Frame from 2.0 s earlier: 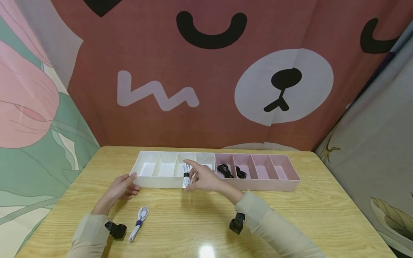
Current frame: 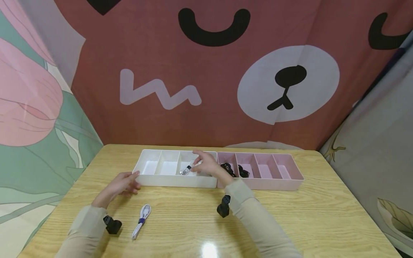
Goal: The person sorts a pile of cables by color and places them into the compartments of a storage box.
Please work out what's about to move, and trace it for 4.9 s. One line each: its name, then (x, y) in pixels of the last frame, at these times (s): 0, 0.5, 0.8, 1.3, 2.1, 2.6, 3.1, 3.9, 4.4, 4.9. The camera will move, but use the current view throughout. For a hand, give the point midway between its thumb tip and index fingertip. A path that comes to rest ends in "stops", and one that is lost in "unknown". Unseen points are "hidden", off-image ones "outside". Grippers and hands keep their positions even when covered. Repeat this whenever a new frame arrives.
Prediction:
right hand: (193, 161) (192, 166) (187, 169) (184, 172) (174, 183) (169, 188) (163, 190) (155, 194) (151, 203) (147, 211)

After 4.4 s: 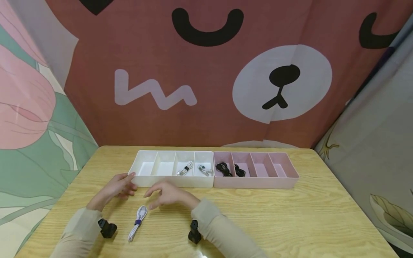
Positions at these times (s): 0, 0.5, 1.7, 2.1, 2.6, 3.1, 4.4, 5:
white cable with purple strap: (137, 223) (137, 223) (137, 223) (137, 224) (138, 224) (138, 221) (141, 217) (143, 206)
right hand: (147, 204) (144, 212) (146, 215) (147, 216) (148, 213) (148, 211) (152, 207) (155, 197)

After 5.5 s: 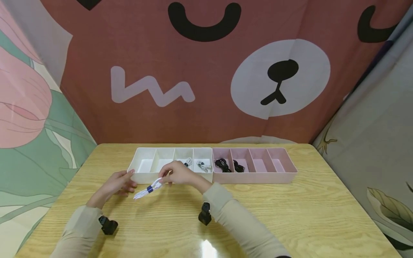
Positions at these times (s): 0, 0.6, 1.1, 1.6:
white cable with purple strap: (150, 189) (158, 175) (162, 167) (163, 165)
right hand: (160, 182) (168, 169) (172, 162) (172, 159)

